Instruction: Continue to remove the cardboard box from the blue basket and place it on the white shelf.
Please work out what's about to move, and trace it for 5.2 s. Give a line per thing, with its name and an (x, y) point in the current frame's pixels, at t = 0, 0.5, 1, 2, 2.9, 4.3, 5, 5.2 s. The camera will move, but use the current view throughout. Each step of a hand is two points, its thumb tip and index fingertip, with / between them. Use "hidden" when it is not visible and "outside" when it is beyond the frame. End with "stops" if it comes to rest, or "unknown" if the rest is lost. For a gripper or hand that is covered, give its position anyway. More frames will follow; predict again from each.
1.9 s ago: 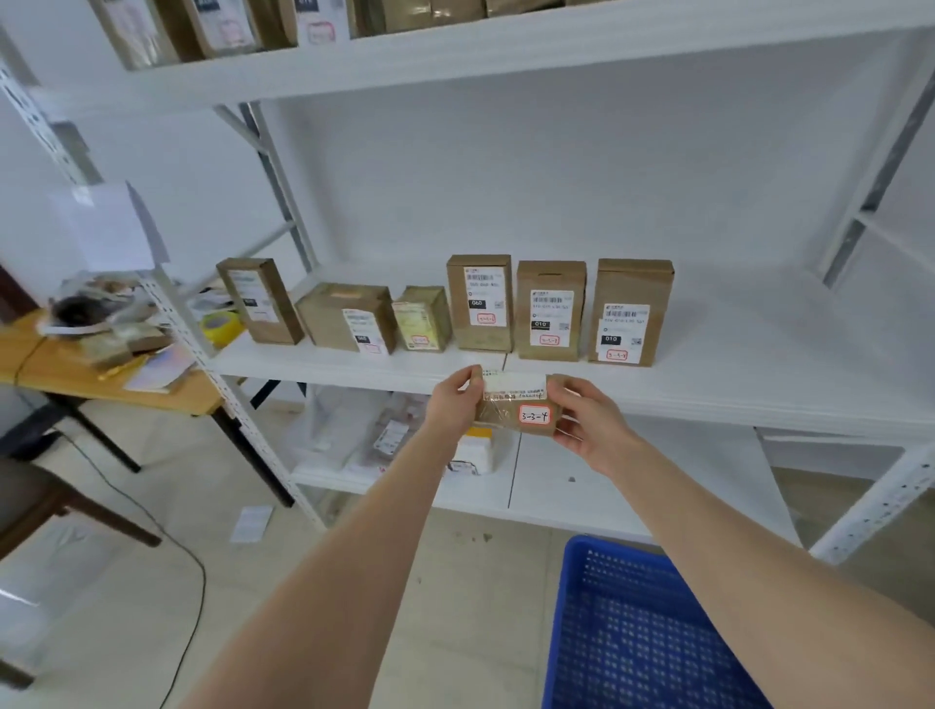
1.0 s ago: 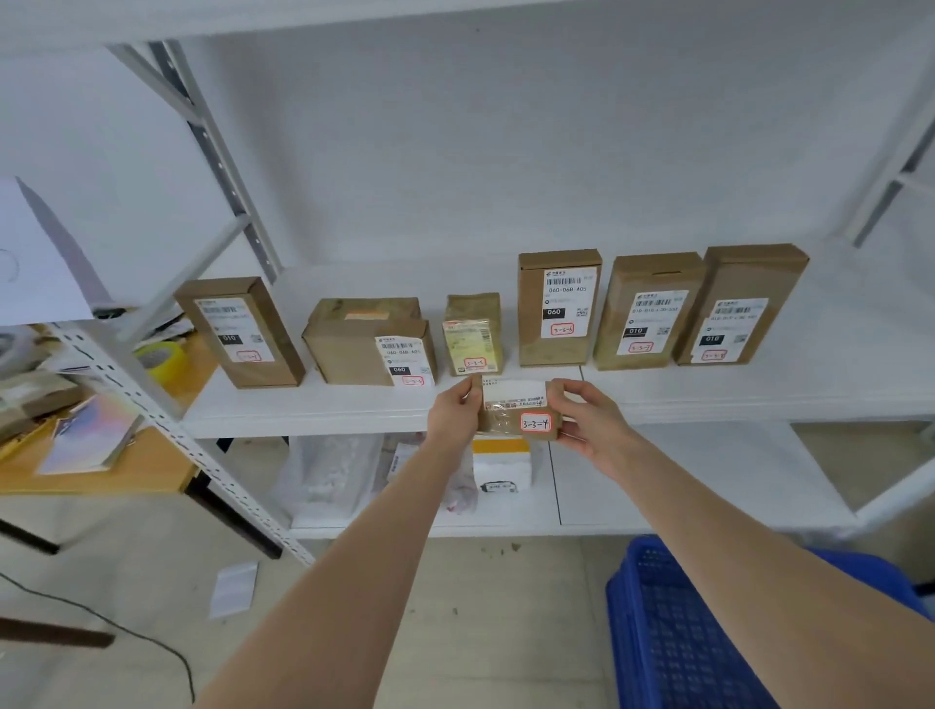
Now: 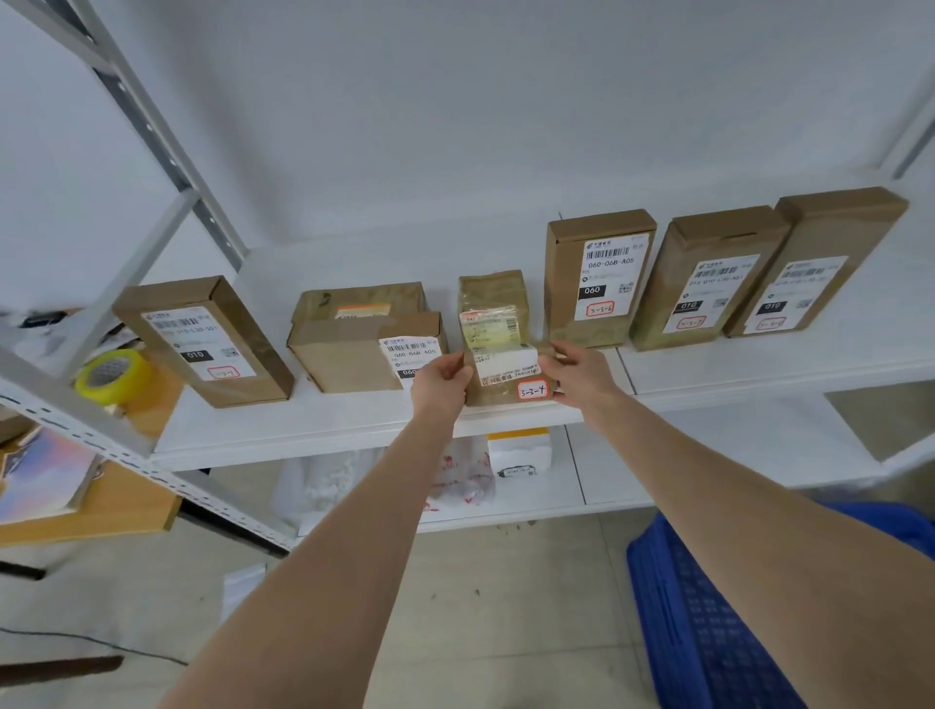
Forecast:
small flat cardboard box with white label: (508, 376) (512, 374) (527, 372) (509, 369) (516, 372) stops
left hand: (465, 370)/(465, 357) (467, 372)/(466, 359) (486, 392)/(484, 368) (471, 388)/(483, 379) (468, 375)/(459, 363) (636, 237)/(614, 244) outside outside
right hand: (536, 361)/(547, 342) (546, 360)/(545, 343) (561, 372)/(562, 346) (550, 386)/(557, 360) (558, 366)/(563, 345) (693, 264)/(694, 227) outside outside

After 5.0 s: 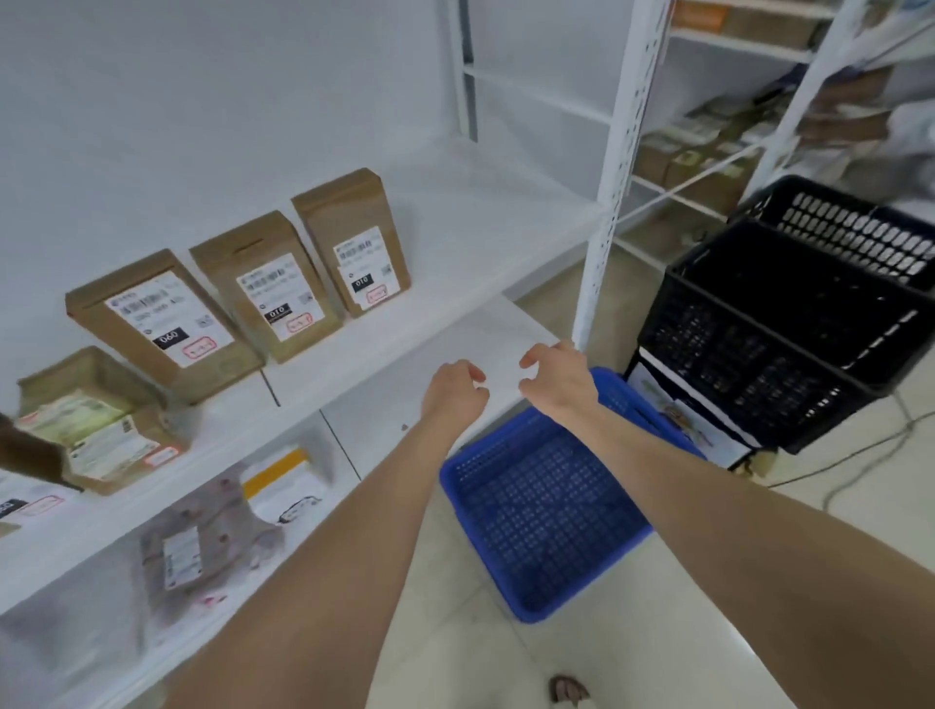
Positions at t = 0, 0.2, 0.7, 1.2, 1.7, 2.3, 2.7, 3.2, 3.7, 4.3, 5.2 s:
left hand: (477, 388)/(479, 376) (490, 343)/(490, 332) (72, 4)/outside unknown
right hand: (530, 376)/(524, 359) (538, 330)/(532, 314) outside unknown

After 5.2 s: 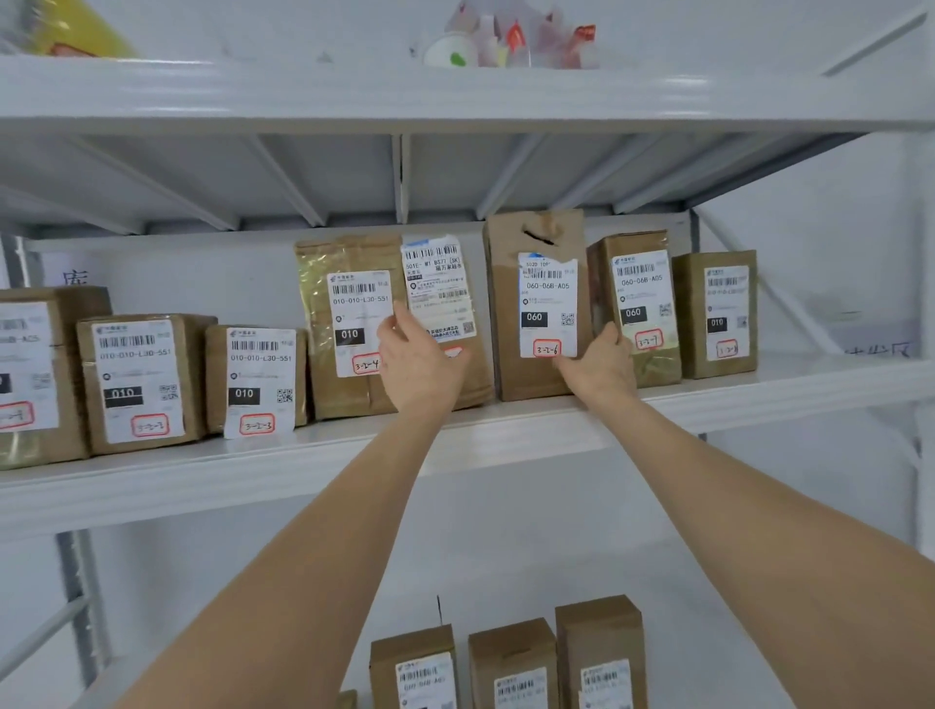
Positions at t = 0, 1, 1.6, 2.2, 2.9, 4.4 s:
tall cardboard box with torn handle slot: (538, 304) (522, 306) (517, 306) (523, 305) stops
left hand: (460, 351)/(398, 303) (466, 352)/(404, 300) (448, 343)/(404, 315) (448, 350)/(407, 324) (475, 368)/(449, 339) (657, 363)/(614, 337)
right hand: (553, 355)/(609, 325) (572, 355)/(565, 340) (571, 354)/(558, 348) (566, 360)/(587, 320) (533, 384)/(538, 327) (715, 332)/(711, 324)

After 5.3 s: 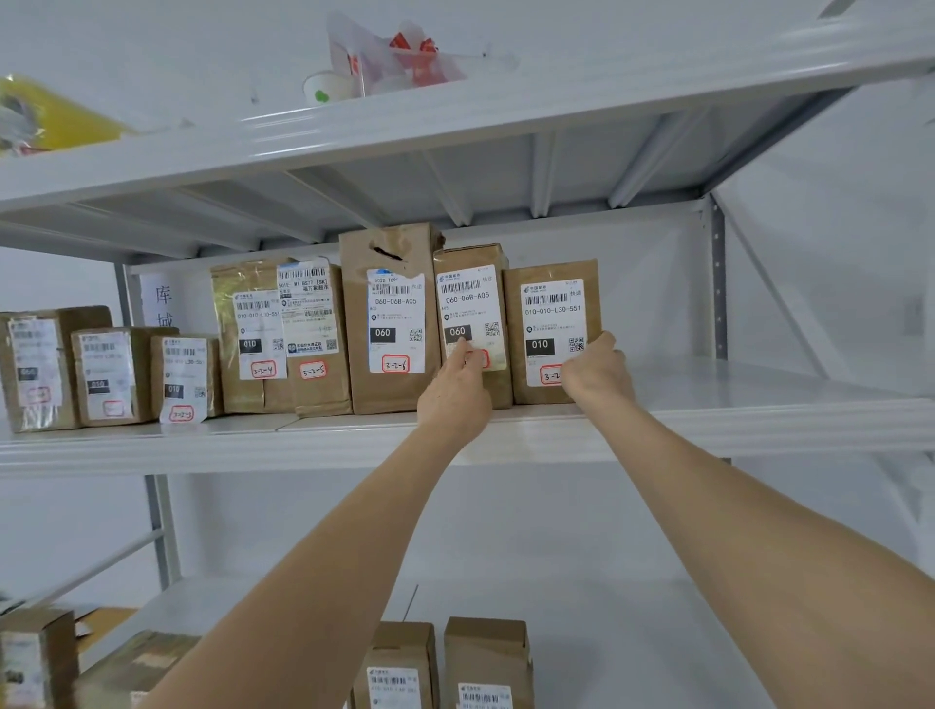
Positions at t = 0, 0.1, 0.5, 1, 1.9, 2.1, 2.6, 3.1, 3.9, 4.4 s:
left hand: (470, 384)/(478, 349) (471, 388)/(480, 360) (467, 391)/(472, 363) (349, 406)/(349, 379) (140, 444)/(157, 418) (112, 476)/(124, 444) (66, 543)/(86, 519) (33, 666)/(55, 641) (96, 692)/(130, 643) (129, 683)/(170, 658)
right hand: (579, 367)/(598, 346) (582, 366)/(599, 345) (573, 370)/(599, 343) (435, 371)/(454, 315) (193, 428)/(211, 392) (164, 447)/(175, 410) (80, 536)/(91, 501) (90, 678)/(135, 623) (138, 708)/(185, 645) (180, 688)/(195, 658)

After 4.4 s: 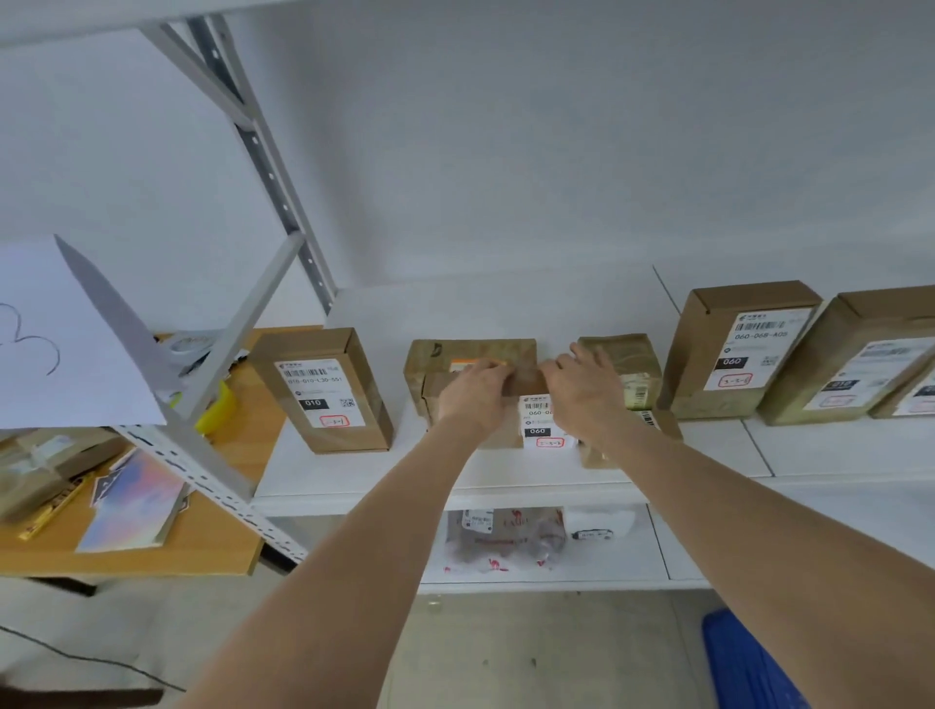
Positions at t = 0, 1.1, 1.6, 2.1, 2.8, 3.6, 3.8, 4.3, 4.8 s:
small taped box with yellowish label: (625, 371) (625, 371) (625, 371) (625, 371) (625, 371) (625, 371) (625, 371) (625, 371) (663, 380)
wide flat cardboard box with 060 label: (504, 409) (525, 407) (508, 406) stops
upright flat cardboard box with 060 label: (739, 352) (739, 352) (739, 352) (739, 352) (739, 352) (739, 352) (761, 356) (815, 359) (864, 362)
upright tabbed cardboard box with 010 label: (853, 358) (853, 358) (853, 358) (853, 358) (841, 361) (934, 368) outside stops
tall flat cardboard box with 010 label: (913, 392) (913, 392) (913, 392) (913, 392) outside outside stops
left hand: (490, 392)/(511, 362) (481, 397)/(492, 359) (620, 358)/(619, 310) (689, 374)/(675, 326) (906, 343)/(892, 264) outside (796, 301)/(779, 237) (811, 316)/(808, 281) (718, 348)/(705, 304)
right hand: (559, 389)/(542, 359) (553, 362)/(563, 334) (673, 373)/(680, 334) (747, 386)/(743, 354) outside outside (859, 318)/(847, 240) (874, 325)/(840, 291) (841, 322)/(838, 267)

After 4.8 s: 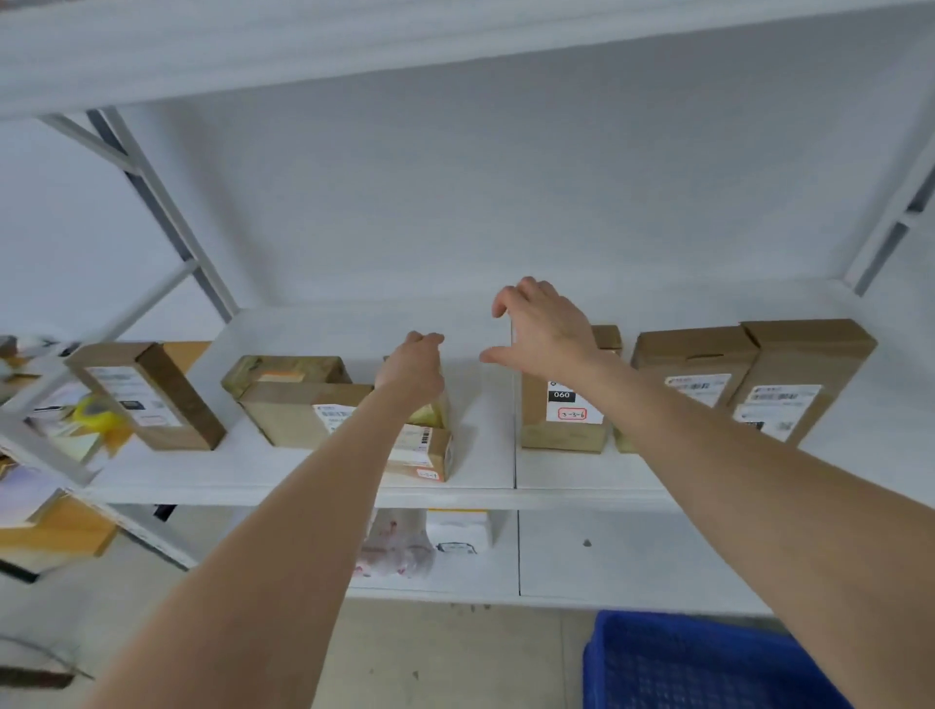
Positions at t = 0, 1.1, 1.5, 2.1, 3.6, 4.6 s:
small flat cardboard box with white label: (421, 452) (463, 450) (485, 441) stops
small taped box with yellowish label: (424, 398) (465, 391) (473, 390) stops
wide flat cardboard box with 060 label: (304, 415) (304, 415) (325, 417) (361, 435) (385, 423) (383, 410)
taped cardboard box with orange-striped label: (283, 374) (283, 374) (283, 374) (283, 386) (268, 396) (233, 413)
left hand: (430, 370)/(437, 332) (394, 396)/(413, 360) (271, 402)/(297, 377) (234, 395)/(255, 367) (276, 397)/(288, 364) (275, 417)/(293, 378)
right hand: (479, 351)/(496, 306) (456, 444)/(472, 392) (355, 421)/(370, 375) (365, 413)/(355, 396) (354, 402)/(348, 383) (349, 406)/(339, 371)

